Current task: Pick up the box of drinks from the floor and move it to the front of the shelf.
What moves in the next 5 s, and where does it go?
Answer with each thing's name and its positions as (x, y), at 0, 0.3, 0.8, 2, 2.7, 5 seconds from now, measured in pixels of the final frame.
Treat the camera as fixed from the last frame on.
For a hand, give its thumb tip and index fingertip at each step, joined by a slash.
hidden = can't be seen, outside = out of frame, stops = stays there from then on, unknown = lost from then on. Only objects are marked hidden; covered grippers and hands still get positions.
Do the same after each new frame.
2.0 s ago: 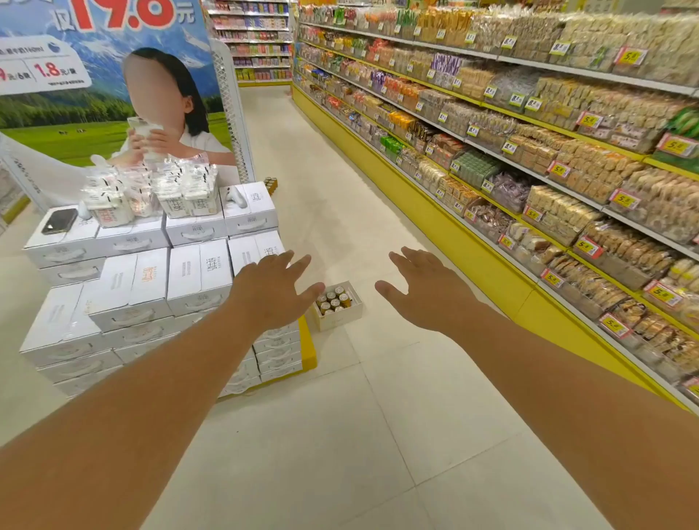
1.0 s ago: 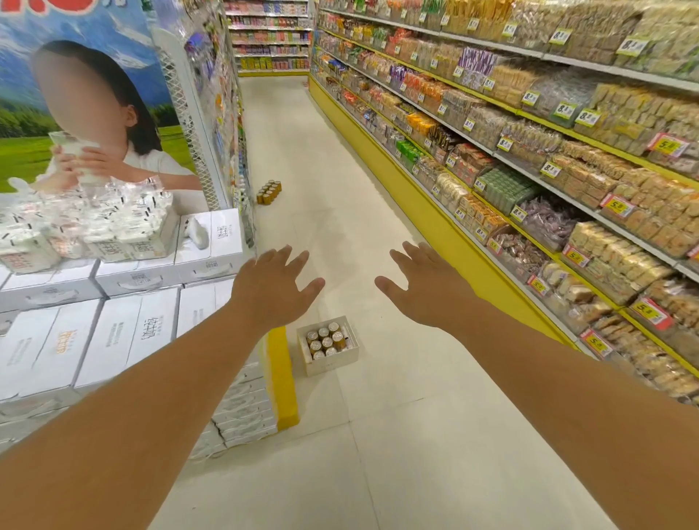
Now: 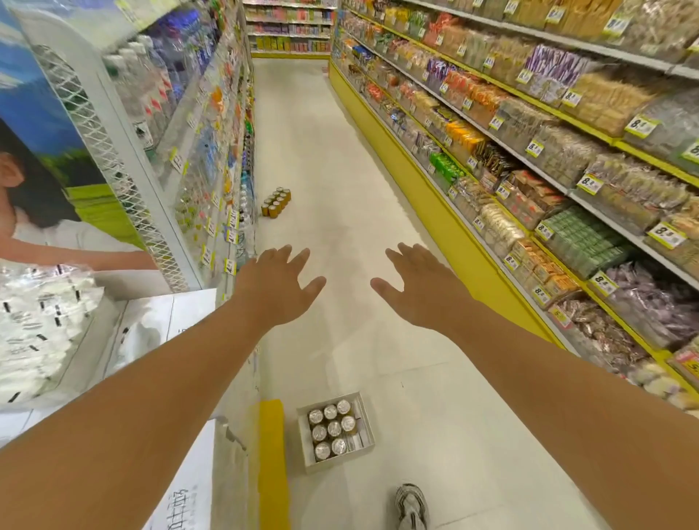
white cardboard box: (335, 432) (335, 432) (335, 432) (334, 432) (335, 437) (367, 186)
left hand: (322, 276)/(306, 245) (333, 249)/(314, 225) (320, 315)/(306, 301) (308, 427)/(289, 416) (302, 427)/(301, 437) (329, 167)/(323, 179)
right hand: (376, 278)/(391, 246) (378, 242)/(383, 219) (353, 305)/(356, 289) (352, 405)/(360, 390) (360, 407)/(362, 410) (402, 163)/(405, 176)

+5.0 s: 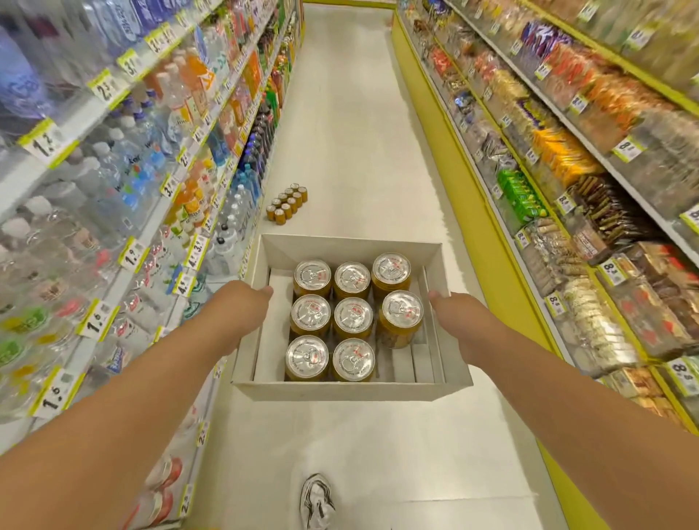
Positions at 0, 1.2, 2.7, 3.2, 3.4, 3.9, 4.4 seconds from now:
white cardboard box: (352, 319) (342, 88) (287, 42) (283, 84) (282, 110) (289, 179) (289, 222)
left hand: (269, 286)/(258, 302) (297, 71)/(286, 88) (255, 42)/(257, 58) (263, 92)/(270, 106) (263, 121)/(273, 131) (274, 193)/(284, 191) (277, 237)/(284, 240)
right hand: (433, 296)/(436, 313) (384, 68)/(387, 85) (301, 25)/(303, 35) (280, 68)/(284, 74) (277, 94)/(282, 98) (280, 164)/(282, 170) (280, 205)/(279, 209)

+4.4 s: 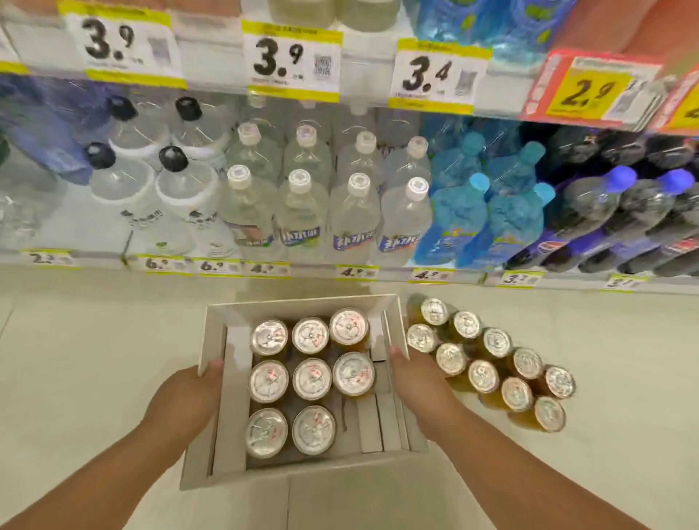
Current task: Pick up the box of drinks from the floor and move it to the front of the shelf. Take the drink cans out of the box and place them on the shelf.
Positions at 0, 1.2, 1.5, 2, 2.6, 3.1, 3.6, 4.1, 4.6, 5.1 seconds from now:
white cardboard box: (305, 390) (304, 372) (304, 372) (304, 372) (304, 372) (304, 372) hidden hidden hidden hidden
gold drink can: (348, 329) (348, 329) (342, 326) (342, 322) (302, 180) hidden hidden hidden hidden hidden
gold drink can: (353, 374) (353, 374) (343, 364) (344, 362) hidden hidden hidden hidden hidden hidden
left hand: (218, 351)/(221, 377) (337, 330)/(320, 307) (360, 342)/(343, 315) (363, 335)/(343, 319) (345, 255)/(316, 149) unknown
right hand: (396, 343)/(395, 341) (345, 378)/(355, 344) (325, 385)/(355, 340) (324, 375)/(345, 341) (358, 311)/(412, 249) unknown

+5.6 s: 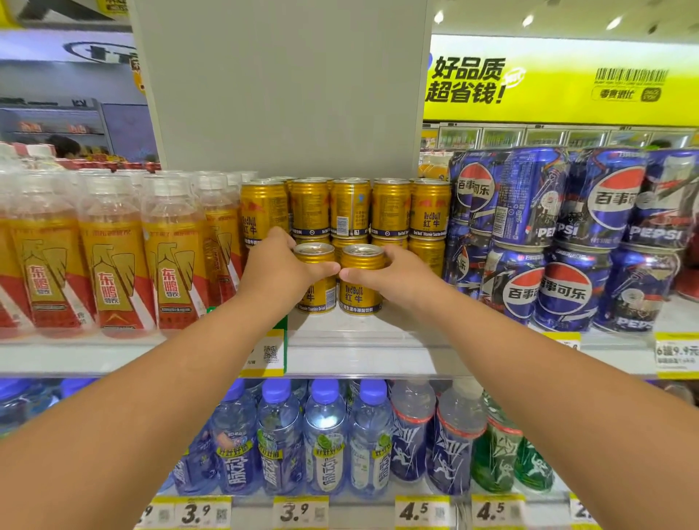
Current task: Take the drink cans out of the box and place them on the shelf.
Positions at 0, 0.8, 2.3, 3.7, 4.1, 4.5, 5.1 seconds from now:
gold drink can: (362, 279) (362, 277) (353, 255) (363, 271) stops
left hand: (341, 259)/(298, 246) (306, 300)/(284, 271) (307, 317)/(284, 282) outside/(273, 418) outside outside outside
right hand: (338, 271)/(356, 250) (343, 282)/(372, 259) (305, 277)/(321, 281) (328, 511)/(347, 418) outside outside outside

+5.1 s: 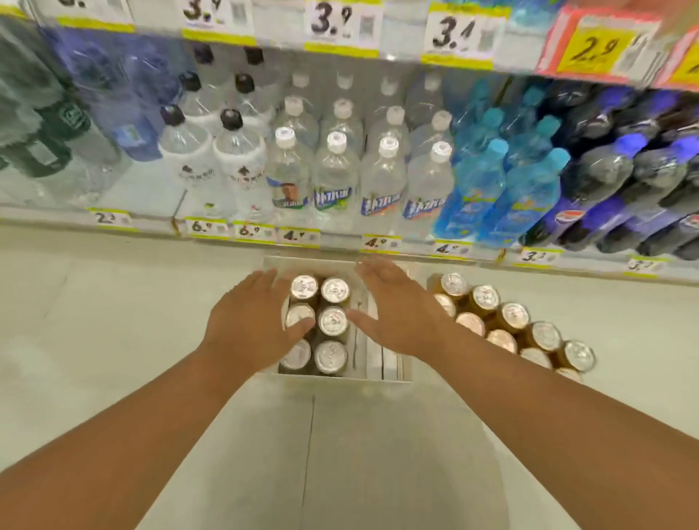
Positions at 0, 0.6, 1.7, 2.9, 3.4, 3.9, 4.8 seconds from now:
gold drink can: (295, 355) (303, 351) (280, 310) hidden hidden hidden hidden
gold drink can: (333, 321) (333, 323) (346, 299) hidden hidden hidden hidden
left hand: (313, 315)/(292, 264) (324, 358)/(294, 329) (309, 336)/(279, 302) unknown
right hand: (348, 309)/(359, 258) (340, 337)/(340, 295) (329, 312)/(360, 282) unknown

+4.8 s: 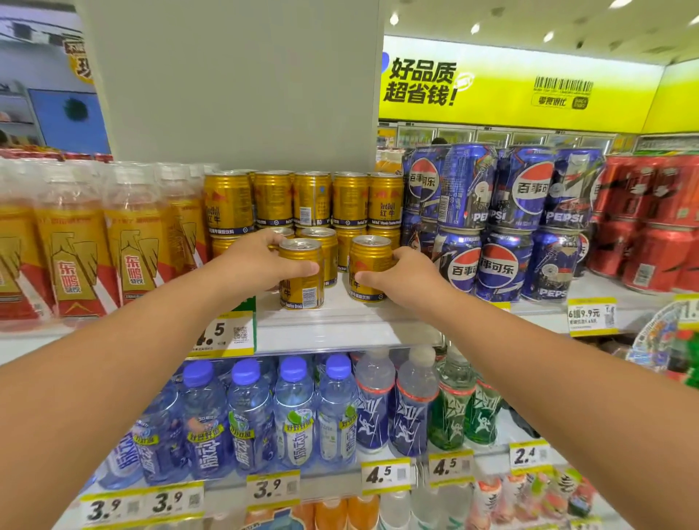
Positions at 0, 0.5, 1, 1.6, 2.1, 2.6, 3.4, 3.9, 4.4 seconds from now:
gold drink can: (300, 273) (301, 274) (300, 274) (300, 272) (385, 262) (395, 259) stops
gold drink can: (370, 268) (360, 260) (356, 257) stops
left hand: (321, 264)/(299, 244) (320, 263)/(295, 240) (319, 258)/(294, 237) (291, 295)/(270, 259) (295, 292)/(276, 258) (297, 296)/(279, 261) (294, 294)/(278, 261) (299, 299)/(278, 266) (313, 349)/(293, 287)
right hand: (354, 272)/(377, 260) (348, 263)/(365, 259) (350, 266)/(361, 269) (272, 275)/(295, 264) (357, 253)/(385, 248) (372, 261)/(432, 239) (365, 279)/(389, 250) (353, 285)/(371, 280) (357, 352)/(371, 292)

